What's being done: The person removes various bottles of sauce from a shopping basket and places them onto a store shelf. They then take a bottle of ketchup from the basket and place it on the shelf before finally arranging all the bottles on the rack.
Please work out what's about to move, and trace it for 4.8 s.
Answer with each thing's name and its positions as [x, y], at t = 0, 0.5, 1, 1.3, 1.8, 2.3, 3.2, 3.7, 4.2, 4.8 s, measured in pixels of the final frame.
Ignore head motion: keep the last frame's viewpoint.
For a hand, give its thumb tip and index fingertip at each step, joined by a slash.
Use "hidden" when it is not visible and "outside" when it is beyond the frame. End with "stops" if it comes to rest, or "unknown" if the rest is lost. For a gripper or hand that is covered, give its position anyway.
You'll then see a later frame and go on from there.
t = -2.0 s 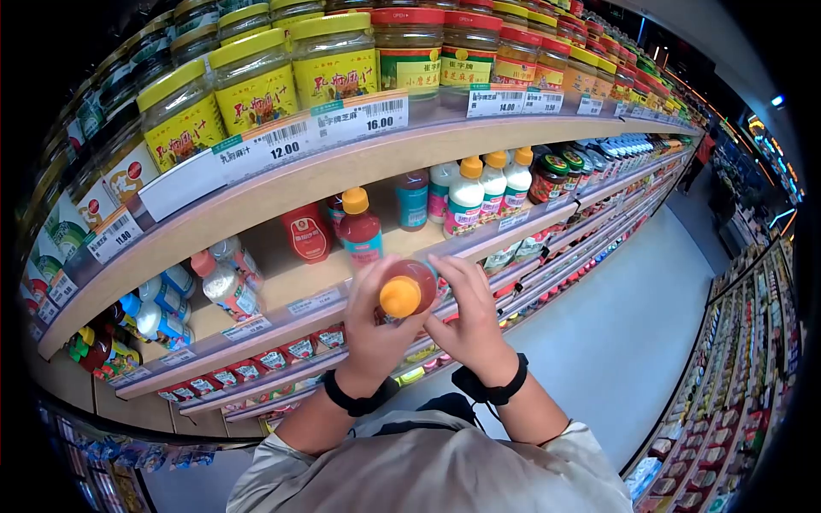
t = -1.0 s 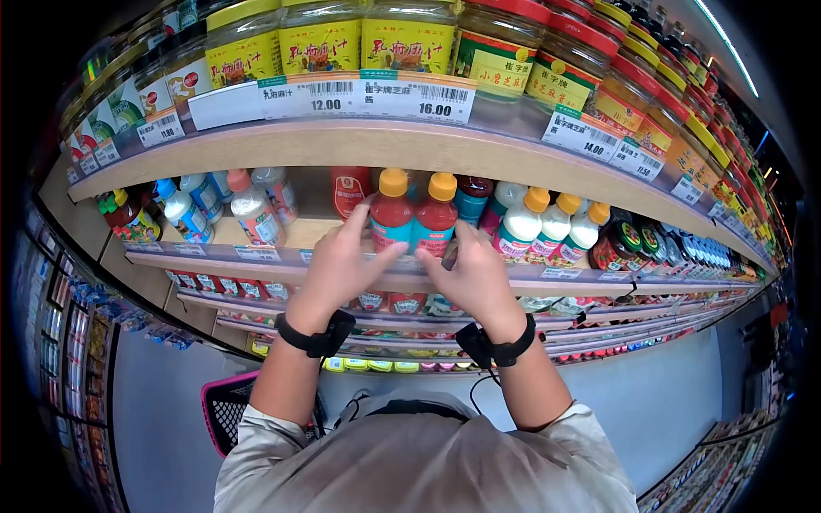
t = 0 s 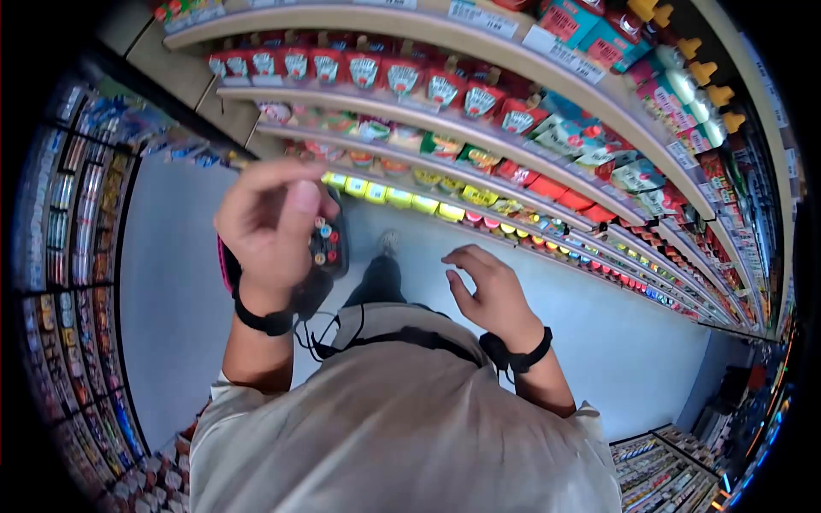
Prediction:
red ketchup squeeze bottle: hidden [331, 255] [331, 255] [331, 255] [331, 255] [347, 256] [340, 260] [299, 275] [255, 324] [266, 318]
red ketchup squeeze bottle: hidden [332, 238] [332, 238] [332, 238] [332, 238] [332, 238] [332, 238] [332, 238] [326, 245] [320, 253]
left hand: [305, 187]/[311, 167] [197, 413]/[199, 404] [139, 400]/[147, 399] [171, 350]/[179, 353] [276, 259]/[282, 254] [292, 282]/[293, 279] [291, 287]/[293, 284] [290, 272]/[284, 262] [262, 296]/[254, 297] [277, 290]/[265, 289]
right hand: [454, 277]/[450, 264] [380, 389]/[371, 383] [241, 398]/[237, 386] [233, 347]/[225, 329] [303, 258]/[303, 255] [349, 241]/[353, 237] [337, 265]/[340, 260] [267, 255]/[281, 261] [307, 254]/[306, 250] [319, 255]/[321, 247]

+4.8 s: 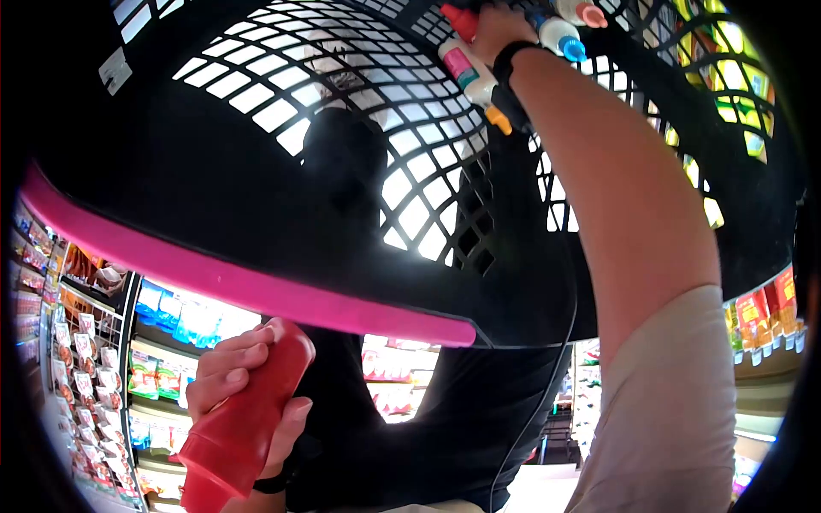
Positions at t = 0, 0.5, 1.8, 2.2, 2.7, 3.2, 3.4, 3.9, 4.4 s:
red ketchup squeeze bottle: [246, 413] outside outside outside hidden hidden hidden hidden hidden
red ketchup squeeze bottle: [467, 22] [568, 218] outside outside outside outside outside outside outside
left hand: [318, 409]/[237, 371] outside outside outside unknown
right hand: [464, 32]/[485, 16] [588, 293]/[581, 256] outside outside outside outside outside outside outside

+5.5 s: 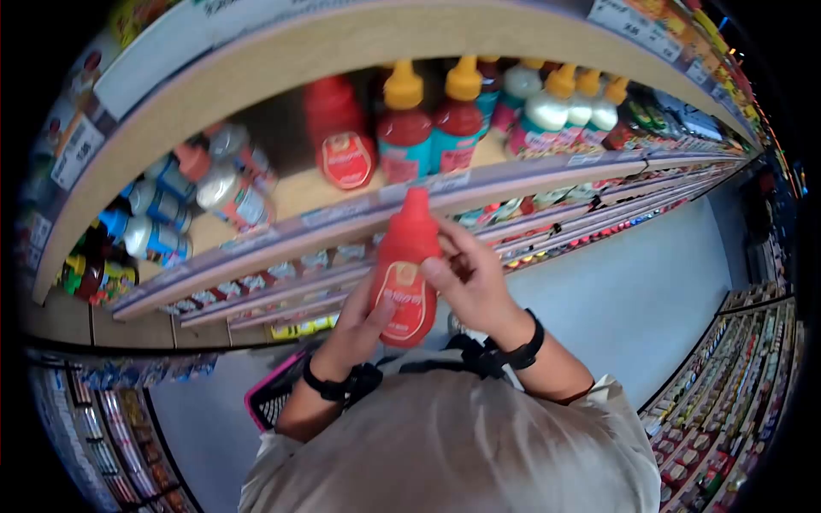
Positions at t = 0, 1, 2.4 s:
red ketchup squeeze bottle: [407, 272] [323, 165] [343, 145]
left hand: [389, 295]/[404, 267] [336, 201]/[315, 152] [336, 191]/[312, 168]
right hand: [421, 263]/[421, 217] [338, 203]/[322, 126] [350, 250]/[366, 188]

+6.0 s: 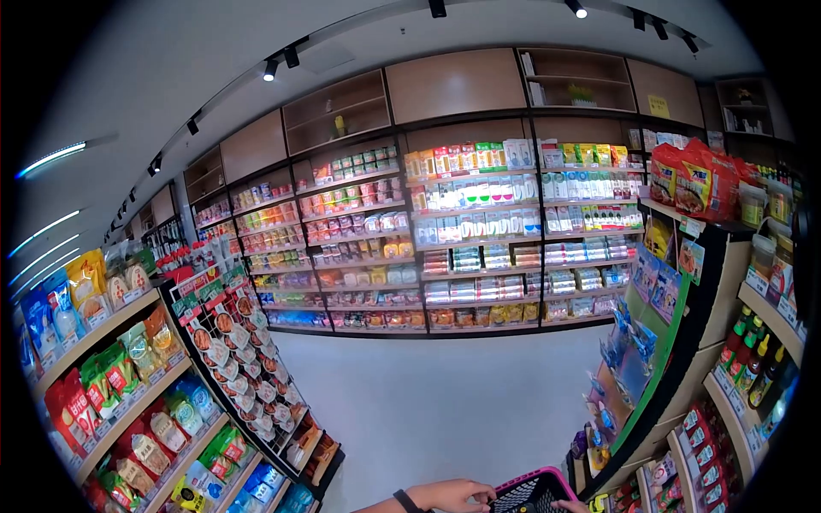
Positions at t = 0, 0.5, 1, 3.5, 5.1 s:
black shopping basket with pink rim: [532, 496] [407, 375] [360, 336] hidden [515, 468]
left hand: [478, 499]/[486, 497] [378, 432]/[383, 428] [394, 442]/[401, 441] unknown
right hand: [562, 504]/[557, 491] [357, 394]/[299, 337] [397, 383]/[352, 354] unknown

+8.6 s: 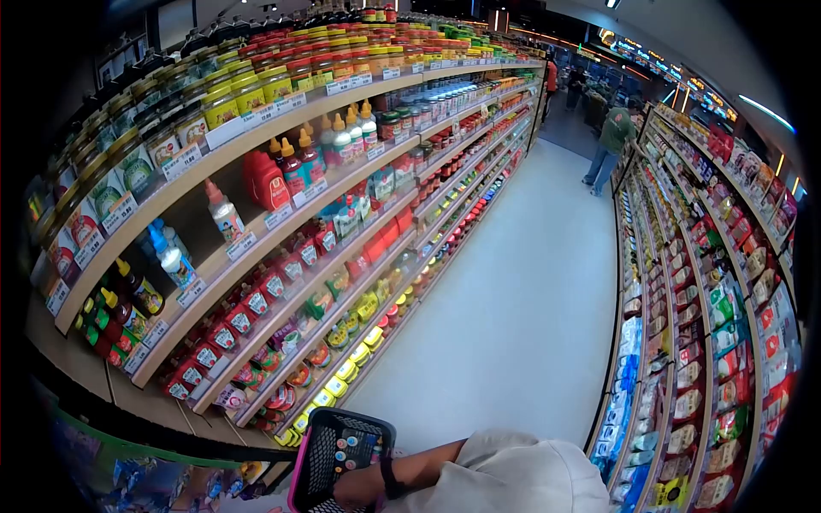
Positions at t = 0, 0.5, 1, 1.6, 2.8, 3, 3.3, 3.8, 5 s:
black shopping basket with pink rim: [341, 462] [338, 465] [314, 489] [348, 477] [360, 473] stops
white squeeze bottle with blue cap: hidden hidden hidden [315, 507] [322, 503] [323, 511] outside outside outside
left hand: outside/[283, 510] [292, 506]/[290, 497] outside outside [355, 504]/[345, 498] outside/[340, 509] outside outside outside
right hand: [350, 507]/[353, 502] [339, 485]/[350, 481] outside [359, 480]/[364, 480] [342, 500]/[340, 493] [348, 485]/[347, 482] [352, 485]/[343, 478] [351, 499]/[347, 495] [514, 401]/[518, 391]

